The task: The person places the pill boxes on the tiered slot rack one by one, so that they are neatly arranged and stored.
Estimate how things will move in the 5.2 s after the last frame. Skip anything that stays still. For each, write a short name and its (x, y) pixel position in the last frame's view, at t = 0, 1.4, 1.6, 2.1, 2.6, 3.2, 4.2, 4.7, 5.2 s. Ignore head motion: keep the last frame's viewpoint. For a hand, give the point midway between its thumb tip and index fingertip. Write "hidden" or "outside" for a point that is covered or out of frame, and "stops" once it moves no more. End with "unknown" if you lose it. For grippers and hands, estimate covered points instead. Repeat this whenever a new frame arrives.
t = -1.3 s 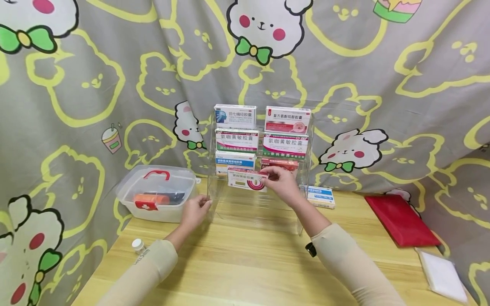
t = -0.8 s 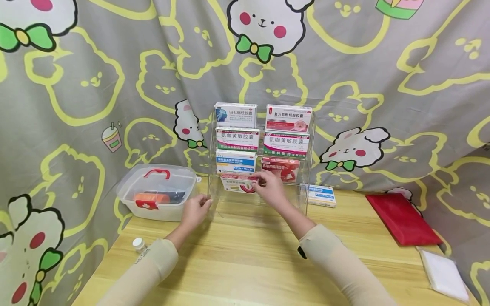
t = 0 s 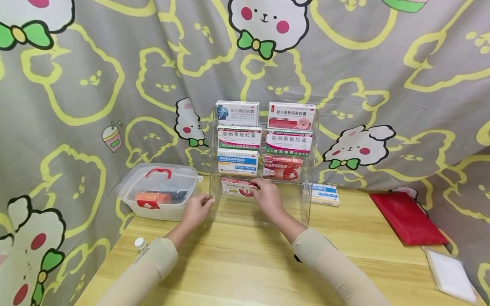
right hand: (251, 186) (251, 189) (255, 186) (304, 157) (329, 170) (329, 188) (338, 200) (343, 193) (349, 185)

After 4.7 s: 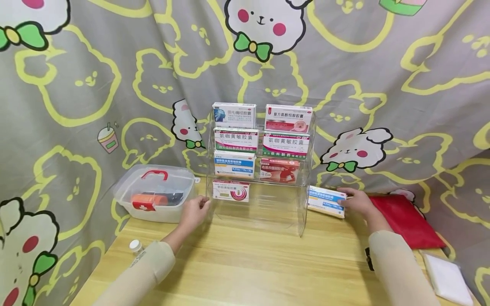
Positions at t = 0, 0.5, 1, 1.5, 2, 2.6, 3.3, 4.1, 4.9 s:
blue and white pill box: (327, 201) (329, 195) (344, 185) (349, 173) (341, 163) (290, 177) (272, 185) (273, 188) (278, 190)
right hand: (341, 196) (347, 188) (363, 178) (374, 163) (366, 155) (312, 170) (289, 177) (285, 180) (292, 186)

